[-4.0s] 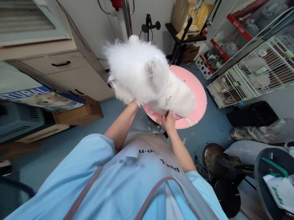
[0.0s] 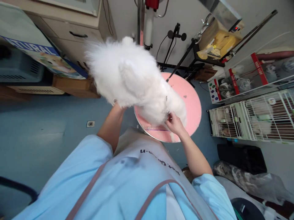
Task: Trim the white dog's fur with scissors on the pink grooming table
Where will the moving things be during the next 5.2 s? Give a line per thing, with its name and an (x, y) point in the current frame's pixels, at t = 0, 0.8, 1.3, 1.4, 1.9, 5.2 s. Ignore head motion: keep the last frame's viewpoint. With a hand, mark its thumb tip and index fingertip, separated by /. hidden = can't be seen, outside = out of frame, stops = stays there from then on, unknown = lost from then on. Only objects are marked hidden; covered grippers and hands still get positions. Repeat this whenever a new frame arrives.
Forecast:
fluffy white dog: hidden hidden hidden (152, 94) (152, 94) (149, 101)
metal grooming scissors: (167, 110) (170, 109) (163, 134) (156, 139) (154, 142) (165, 124)
right hand: (167, 122)/(168, 118) (168, 119)/(170, 115) (156, 141)/(161, 139) (152, 147)/(156, 142) (158, 153)/(159, 144) (168, 123)/(168, 124)

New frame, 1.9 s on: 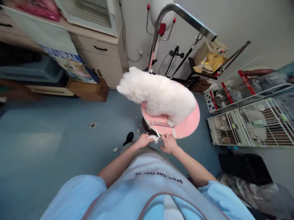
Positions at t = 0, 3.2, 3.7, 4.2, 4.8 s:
fluffy white dog: (158, 95) (154, 100) (162, 94) (172, 88) (182, 93)
metal grooming scissors: (158, 136) (167, 121) (163, 137) (162, 151) (153, 158)
thin purple metal comb: (161, 125) (162, 121) (169, 122) (165, 141) (156, 147)
left hand: (154, 139)/(148, 142) (139, 104)/(143, 105) unknown
right hand: (161, 147)/(161, 139) (170, 120)/(170, 121) (166, 133)/(165, 134) (162, 155)/(160, 156) (154, 162)/(151, 160)

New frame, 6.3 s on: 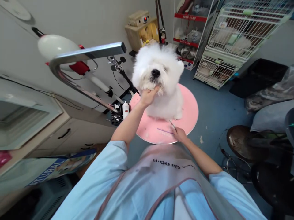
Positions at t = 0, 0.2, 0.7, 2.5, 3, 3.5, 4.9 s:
fluffy white dog: (161, 82) (160, 83) (155, 80) (157, 84) (159, 82) (158, 84) hidden
metal grooming scissors: (173, 126) (170, 125) (167, 117) (164, 110) (167, 107) (160, 119) (162, 115)
left hand: (159, 86)/(159, 84) (157, 87)/(158, 85) (158, 86)/(160, 85) (154, 79)/(158, 81) (163, 89)/(166, 86) (142, 87)/(151, 83) unknown
right hand: (172, 131)/(172, 131) (166, 133)/(167, 130) (162, 123)/(165, 120) (165, 116)/(167, 113) (169, 116)/(169, 114) (161, 125)/(162, 124) (165, 123)/(165, 122)

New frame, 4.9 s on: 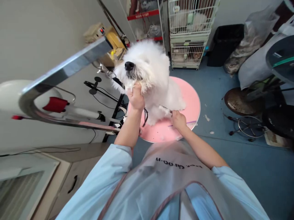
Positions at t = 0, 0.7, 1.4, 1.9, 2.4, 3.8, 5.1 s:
metal grooming scissors: (166, 110) (165, 105) (164, 101) (169, 103) (165, 97) (168, 99) (163, 105)
right hand: (173, 115)/(173, 114) (170, 111)/(170, 109) (171, 110)/(171, 108) (171, 110)/(172, 107) (173, 108)/(172, 105) (172, 108)/(171, 105) (169, 114)/(169, 111)

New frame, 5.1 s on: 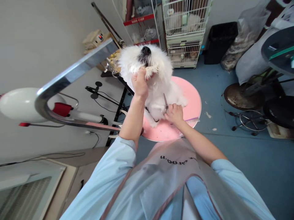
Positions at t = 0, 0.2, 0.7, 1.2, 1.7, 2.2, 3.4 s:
fluffy white dog: (154, 82) (154, 82) (154, 84) (155, 86) (159, 91) (167, 86) (193, 85)
metal grooming scissors: (165, 104) (166, 102) (175, 102) (181, 121) (191, 131) (199, 130) (171, 129)
thin purple metal comb: (187, 120) (187, 120) (187, 120) (187, 120) (168, 133) (205, 128) (180, 121)
left hand: (141, 64)/(147, 74) (138, 64)/(145, 72) (130, 66)/(139, 71) (141, 83)/(142, 84) (151, 70)/(147, 81) (169, 63)/(170, 75) (192, 67)/(181, 82)
right hand: (171, 112)/(171, 109) (171, 110)/(172, 108) (177, 109)/(176, 106) (189, 120)/(188, 117) (187, 118)/(186, 118) (203, 126)/(201, 127) (157, 120)/(156, 124)

